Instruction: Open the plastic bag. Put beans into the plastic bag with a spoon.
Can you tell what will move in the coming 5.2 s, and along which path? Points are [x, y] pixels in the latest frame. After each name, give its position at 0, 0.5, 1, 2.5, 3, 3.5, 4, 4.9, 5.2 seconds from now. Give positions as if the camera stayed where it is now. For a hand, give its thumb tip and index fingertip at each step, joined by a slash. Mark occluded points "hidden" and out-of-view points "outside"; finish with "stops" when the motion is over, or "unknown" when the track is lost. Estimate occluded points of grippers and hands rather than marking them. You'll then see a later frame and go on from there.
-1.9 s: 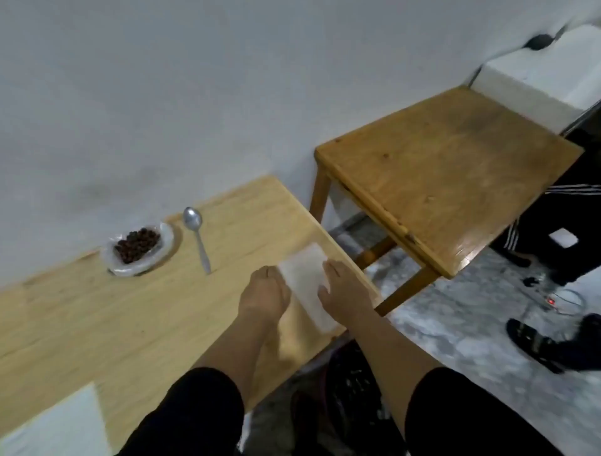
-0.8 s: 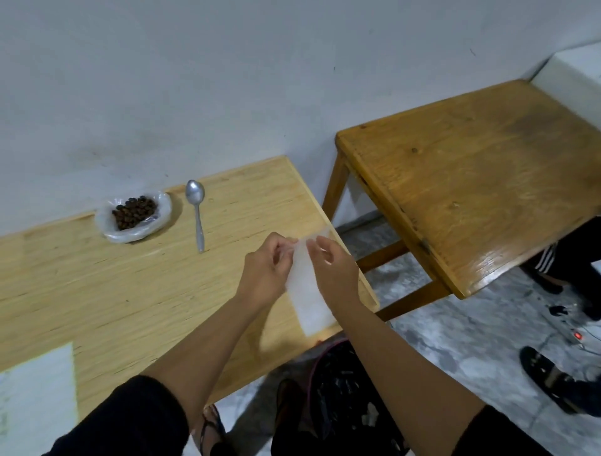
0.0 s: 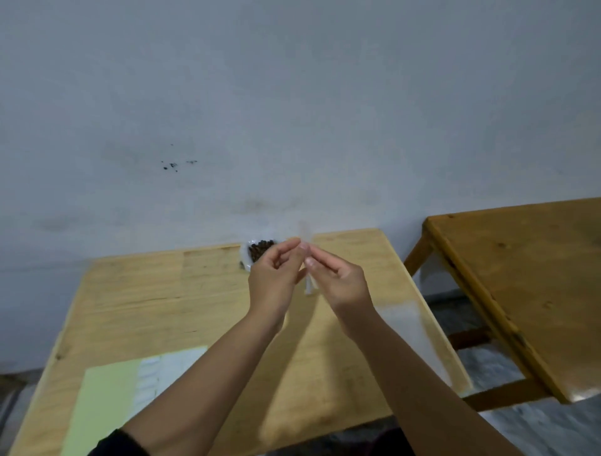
translucent zip plastic bag: [307, 260] [259, 252] [270, 252] [251, 271] [241, 286] [233, 288] [234, 273] [239, 270] [240, 266]
metal spoon: [306, 253] [306, 253] [306, 253] [306, 253] [306, 253] [304, 258] [302, 243] [290, 251] [289, 241]
left hand: [303, 246]/[302, 242] [259, 253]/[260, 246] [267, 245]/[271, 232] [269, 285]/[251, 240] [255, 302]/[236, 255] [251, 300]/[220, 259] [253, 278]/[219, 250] [258, 273]/[223, 249] [260, 269]/[221, 245]
right hand: [307, 262]/[302, 244] [266, 257]/[265, 250] [273, 249]/[268, 246] [270, 265]/[253, 256] [307, 269]/[311, 264] [310, 278]/[313, 276] [312, 252]/[308, 250] [302, 246]/[293, 247] [305, 234]/[294, 235]

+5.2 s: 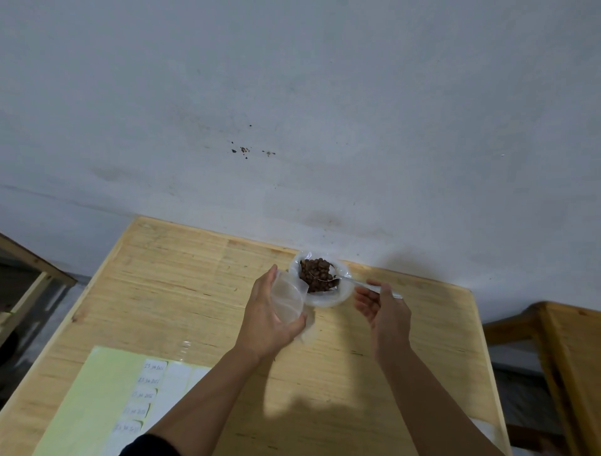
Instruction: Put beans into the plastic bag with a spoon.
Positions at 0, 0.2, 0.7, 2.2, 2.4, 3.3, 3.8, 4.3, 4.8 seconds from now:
translucent zip plastic bag: [288, 300] [293, 296] [292, 296] [295, 295] [295, 296] [300, 312] [294, 311] [301, 322] [288, 348]
metal spoon: [357, 282] [358, 276] [351, 270] [347, 288] [346, 294] [344, 296] [387, 301] [382, 310] [381, 304]
left hand: [311, 312]/[275, 261] [318, 308]/[278, 258] [317, 307]/[276, 257] [320, 308]/[278, 256] [320, 310]/[279, 256] [322, 321]/[282, 265] [320, 319]/[281, 265] [323, 338]/[286, 271] [334, 370]/[291, 263]
right hand: [382, 284]/[366, 282] [388, 276]/[371, 275] [381, 275]/[363, 270] [369, 293]/[358, 286] [364, 296]/[351, 292] [379, 297]/[360, 294] [398, 329]/[396, 320] [389, 331]/[387, 331] [315, 306]/[308, 314]

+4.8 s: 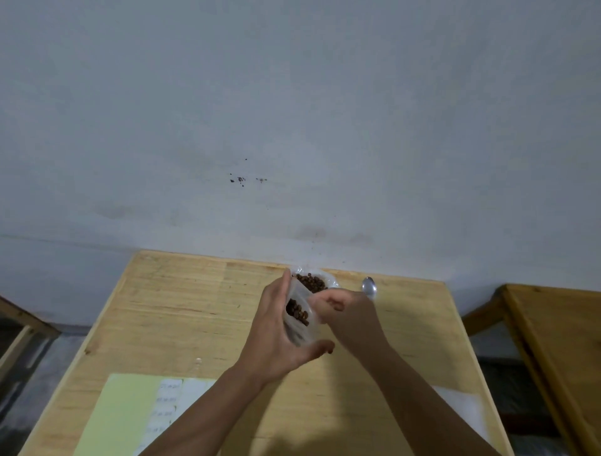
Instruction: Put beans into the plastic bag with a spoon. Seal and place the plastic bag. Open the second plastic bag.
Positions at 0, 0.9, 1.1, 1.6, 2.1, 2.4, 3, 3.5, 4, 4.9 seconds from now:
translucent zip plastic bag: [300, 316] [267, 331] [261, 343] [268, 363] [254, 418] [263, 451] stops
translucent zip plastic bag: [465, 414] [465, 414] [465, 414] [465, 414] [465, 414] [465, 414] [465, 414] [465, 414] [440, 428] [442, 427]
left hand: [336, 347]/[290, 265] [256, 289]/[256, 282] [255, 292]/[266, 290] [267, 305]/[278, 307] [254, 345]/[257, 335] [259, 406]/[264, 377] [305, 406]/[313, 382] [432, 418]/[428, 404] [439, 409]/[433, 385] [469, 390]/[475, 396]
right hand: [313, 299]/[308, 306] [313, 297]/[304, 295] [303, 300]/[300, 295] [286, 314]/[282, 309] [281, 393]/[275, 387] [286, 422]/[284, 410] [322, 431]/[333, 392] outside/[483, 436] outside/[471, 438] [496, 410]/[488, 402]

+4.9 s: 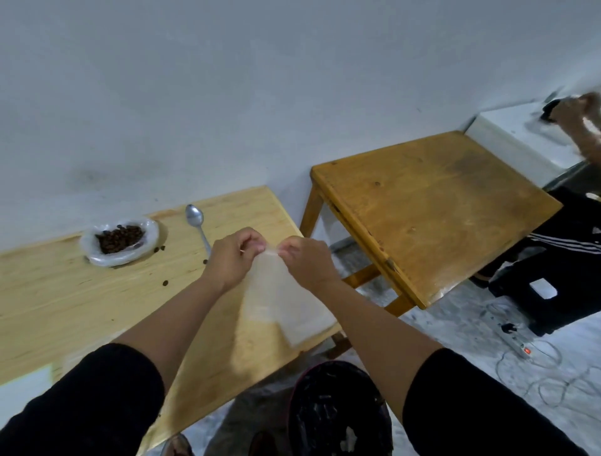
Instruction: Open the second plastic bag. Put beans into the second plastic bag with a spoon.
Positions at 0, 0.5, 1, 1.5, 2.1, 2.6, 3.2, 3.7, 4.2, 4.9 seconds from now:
translucent zip plastic bag: [274, 287] [126, 273] [26, 260] [22, 239] [55, 240] [28, 256] [38, 242] [41, 240] [37, 252] [31, 273]
left hand: [262, 244]/[265, 246] [129, 230]/[103, 216] [35, 233]/[33, 220] [25, 226]/outside [57, 230]/[58, 208] [64, 236]/[70, 215] [49, 234]/[38, 212] [99, 269]/[40, 197] [76, 264]/[30, 213] [73, 281]/[10, 246]
right hand: [281, 248]/[280, 247] [141, 225]/[140, 229] [43, 242]/[36, 235] [49, 228]/[52, 228] [73, 233]/[63, 231] [87, 231]/[83, 229] [71, 232]/[70, 231] [57, 247]/[71, 236] [131, 226]/[130, 228] [203, 249]/[205, 249]

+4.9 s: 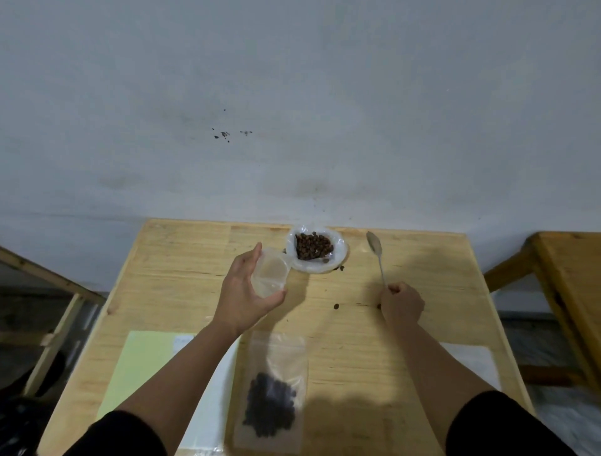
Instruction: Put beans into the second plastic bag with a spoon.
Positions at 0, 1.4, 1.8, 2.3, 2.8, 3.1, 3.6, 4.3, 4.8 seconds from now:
translucent zip plastic bag: [269, 274] [288, 266] [291, 266] [291, 266] [293, 262] stops
metal spoon: [380, 262] [342, 251] [346, 242] [337, 238] [348, 228] [339, 243] [346, 235] [339, 245] [346, 240]
left hand: [290, 290]/[259, 240] [307, 271]/[278, 238] [312, 275]/[279, 238] [314, 272]/[277, 235] [313, 271]/[277, 240] [315, 272]/[277, 239] stops
right hand: [386, 291]/[385, 290] [359, 250]/[349, 251] [373, 238]/[361, 241] [369, 225]/[352, 231] [377, 222]/[362, 226] [359, 240]/[348, 243] [375, 230]/[361, 234] [360, 245]/[348, 244] [374, 239]/[360, 241]

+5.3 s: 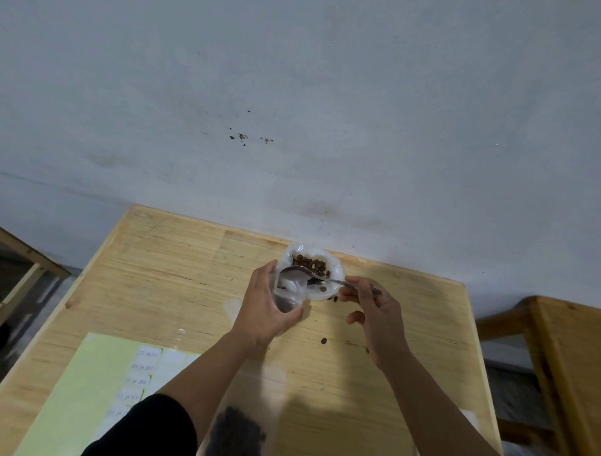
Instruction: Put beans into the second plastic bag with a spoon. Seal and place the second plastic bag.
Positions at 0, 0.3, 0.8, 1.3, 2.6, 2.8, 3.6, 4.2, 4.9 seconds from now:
translucent zip plastic bag: [288, 290] [284, 286] [289, 293] [296, 300] [224, 374] [219, 368] [228, 417] [236, 434] [238, 413]
metal spoon: [329, 280] [356, 274] [392, 300] [384, 298] stops
left hand: [310, 306]/[275, 256] [310, 304]/[273, 254] [309, 312]/[278, 260] [317, 321]/[289, 261] [234, 287]/[237, 291] [232, 284]/[233, 289] [243, 339]/[250, 332] [229, 387]/[239, 364] [349, 414]/[366, 381]
right hand: [360, 282]/[345, 280] [385, 283]/[373, 278] [392, 323]/[394, 318] [355, 294]/[349, 293] [284, 298]/[283, 292] [281, 295]/[279, 293] [262, 376]/[260, 367] [265, 389]/[274, 361] [404, 440]/[430, 406]

